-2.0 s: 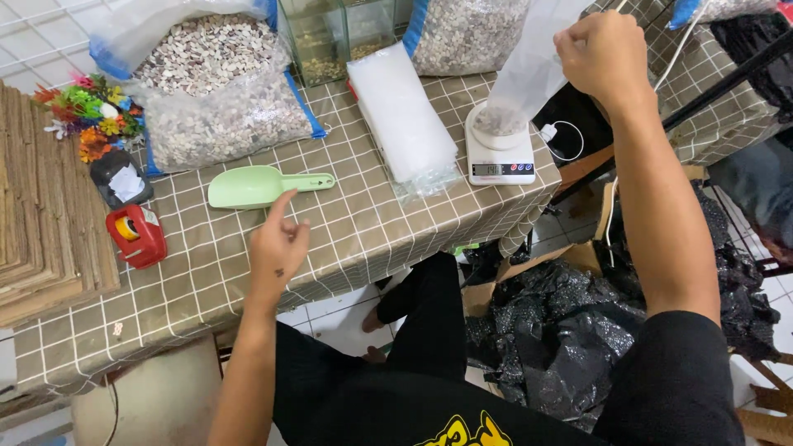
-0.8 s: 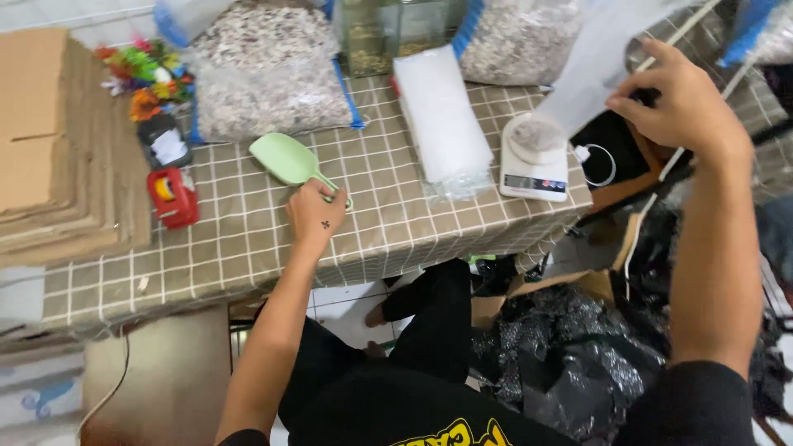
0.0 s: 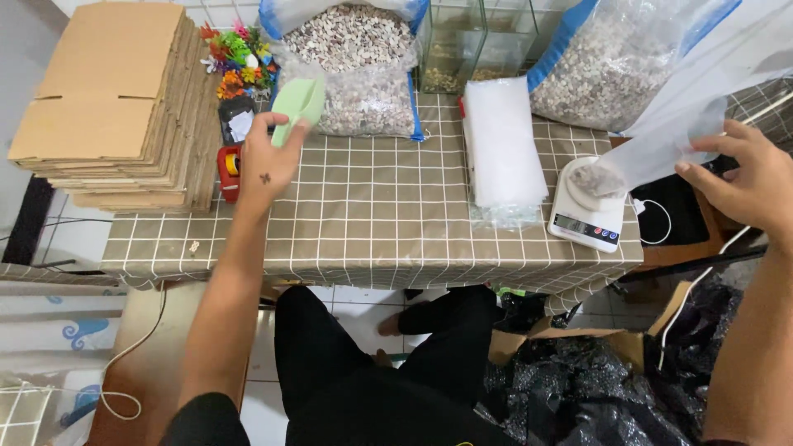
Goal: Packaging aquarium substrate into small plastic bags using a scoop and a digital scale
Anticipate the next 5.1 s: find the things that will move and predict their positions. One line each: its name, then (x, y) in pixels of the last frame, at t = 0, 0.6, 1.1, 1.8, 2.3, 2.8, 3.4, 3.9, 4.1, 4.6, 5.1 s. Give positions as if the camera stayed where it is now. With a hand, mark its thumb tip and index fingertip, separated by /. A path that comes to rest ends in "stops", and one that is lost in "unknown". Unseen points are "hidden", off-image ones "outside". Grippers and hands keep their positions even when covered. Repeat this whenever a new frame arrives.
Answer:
light green plastic scoop: (297, 108) (315, 70) (315, 74) (325, 65) (324, 61) (392, 60) (663, 90) (676, 109) (674, 102) (675, 103) (680, 90)
left hand: (302, 131)/(284, 124) (320, 86)/(302, 53) (310, 96)/(301, 49) (324, 91)/(307, 47) (322, 94)/(303, 49) (380, 99)/(370, 45) (609, 121)/(649, 49) (626, 130)/(689, 70) (624, 127)/(684, 71) (631, 127)/(682, 67) (644, 115)/(682, 53)
right hand: (680, 166)/(695, 144) (677, 165)/(689, 147) (669, 163)/(684, 142) (691, 152)/(705, 127) (697, 144)/(708, 121) (727, 117)/(755, 106) (720, 139)/(719, 107) (711, 128)/(714, 103) (713, 127)/(716, 104) (707, 126)/(714, 107) (713, 121)/(722, 106)

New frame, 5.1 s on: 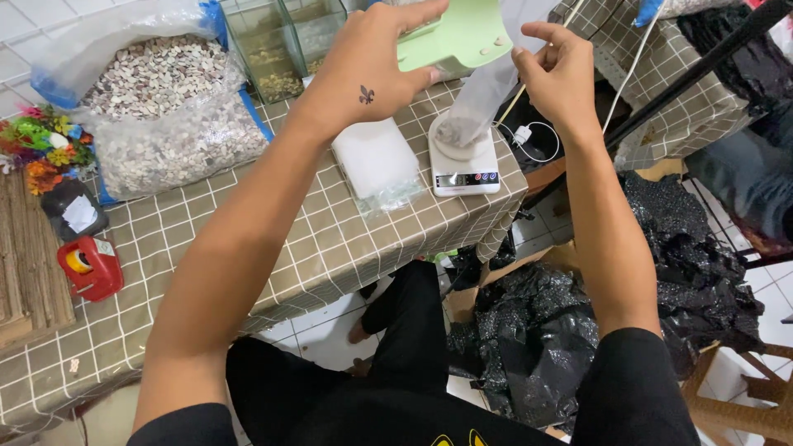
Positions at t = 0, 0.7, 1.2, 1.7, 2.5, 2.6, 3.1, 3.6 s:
light green plastic scoop: (456, 37) (473, 43) (499, 48) (325, 81) (118, 121) (125, 113) (128, 120) (129, 121)
left hand: (439, 71)/outside (441, 74)/(475, 7) (443, 45)/(475, 34) unknown
right hand: (518, 48)/(521, 31) (520, 59)/(523, 27) (522, 55)/(526, 27) (556, 48)/(559, 36) (547, 49)/(551, 35) (548, 46)/(551, 35) (548, 43)/(553, 30) (541, 40)/(546, 27)

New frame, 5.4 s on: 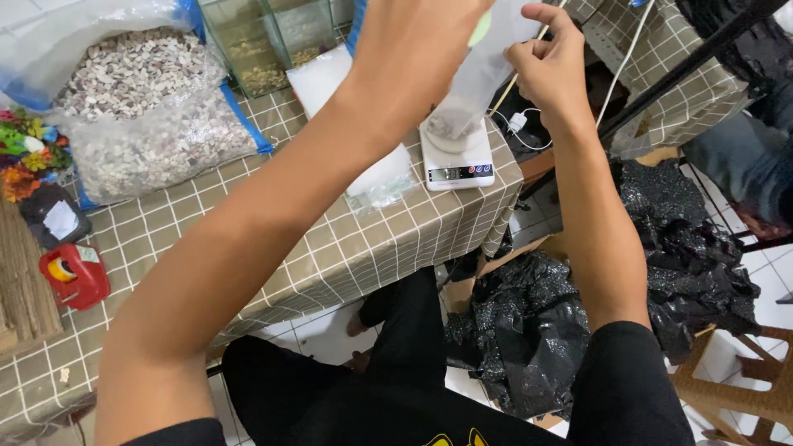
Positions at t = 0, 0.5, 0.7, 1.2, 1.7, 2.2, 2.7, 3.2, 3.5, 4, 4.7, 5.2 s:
light green plastic scoop: hidden (218, 34) (145, 72) (118, 117) (98, 108) (88, 115) (124, 98) (348, 30) (443, 3) outside (455, 8) (450, 11)
right hand: (514, 52)/(521, 17) (510, 42)/(523, 19) (507, 43)/(520, 20) (510, 40)/(519, 19) (557, 23)/(554, 12) (552, 140)/(544, 134) (539, 138)/(523, 133) (523, 142)/(514, 137) (521, 142)/(511, 139) stops

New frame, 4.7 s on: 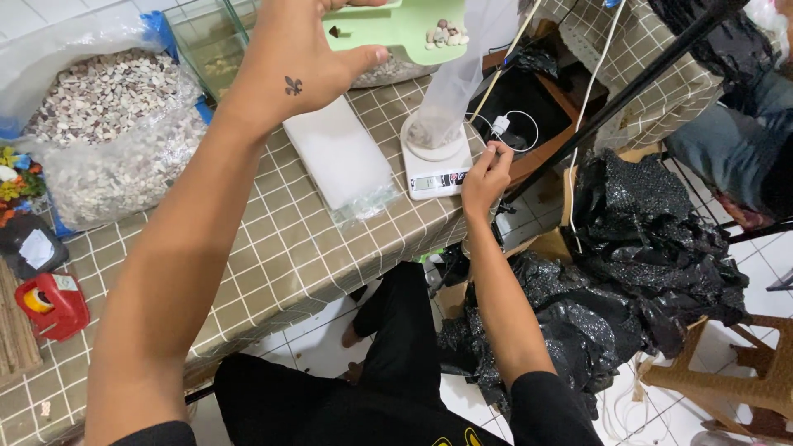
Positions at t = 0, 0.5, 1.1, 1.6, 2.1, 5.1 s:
light green plastic scoop: (415, 26) (411, 29) (401, 29) (395, 28) (409, 26) hidden
left hand: (385, 48)/outside (387, 47)/outside (373, 44)/outside (364, 42)/outside (383, 45)/outside unknown
right hand: (493, 149)/(488, 145) (493, 148)/(488, 146) (493, 148)/(487, 146) (492, 148)/(486, 146) (493, 148)/(487, 146) (467, 33)/(468, 44)

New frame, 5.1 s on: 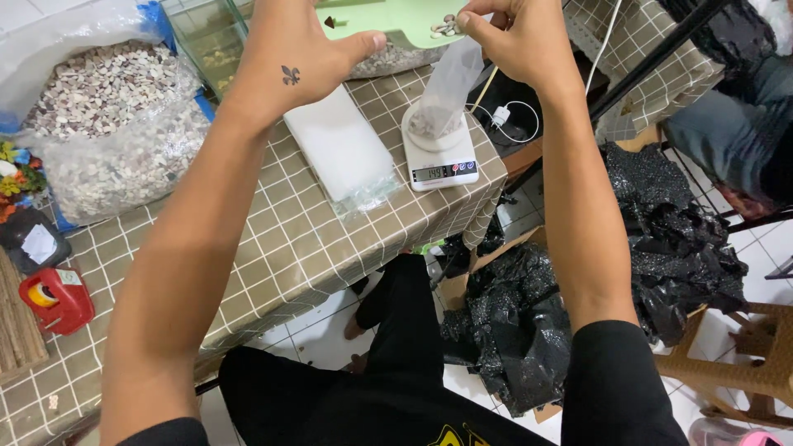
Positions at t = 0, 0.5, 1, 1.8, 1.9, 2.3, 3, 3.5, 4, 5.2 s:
light green plastic scoop: hidden hidden (363, 13) (73, 112) (72, 101) (83, 99) (75, 120) stops
small clear plastic bag with gravel: (449, 87) (448, 86) (450, 85) (453, 84) (456, 77) (442, 70) (272, 216) (175, 289) (193, 280) (180, 273)

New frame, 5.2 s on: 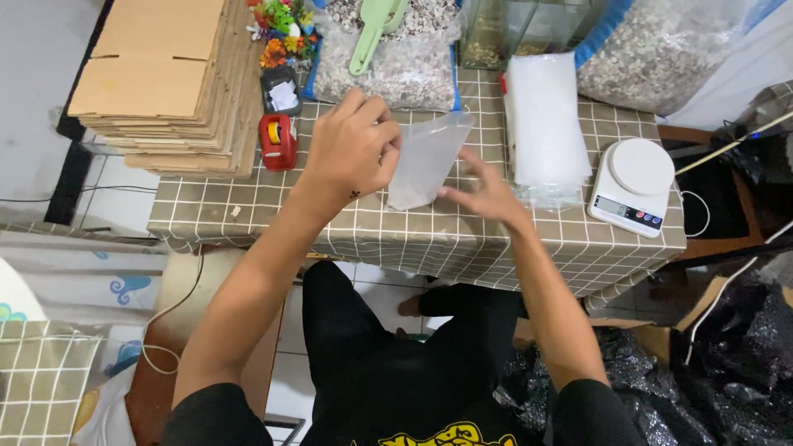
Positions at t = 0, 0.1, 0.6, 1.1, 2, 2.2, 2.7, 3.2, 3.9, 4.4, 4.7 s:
small clear plastic bag with gravel: (425, 161) (424, 160) (427, 138) (417, 153) (421, 202) (417, 202) (418, 211) (413, 215) (433, 152) stops
left hand: (388, 141)/(385, 150) (386, 141)/(386, 150) (403, 195)/(393, 164) (388, 195)/(397, 217) (417, 199)/(397, 175) (409, 203)/(383, 168) (396, 227)/(399, 209) (395, 230)/(394, 183) (404, 162)/(387, 119) (371, 187)/(362, 167) (368, 186)/(361, 167)
right hand: (441, 189)/(446, 149) (431, 188)/(428, 169) (443, 167)/(442, 174) (436, 198)/(434, 222) (445, 167)/(441, 177) (425, 201)/(446, 171) (434, 208)/(440, 205) (421, 226)/(422, 198) (473, 153)/(492, 111) (448, 193)/(452, 170) (438, 160)/(450, 129)

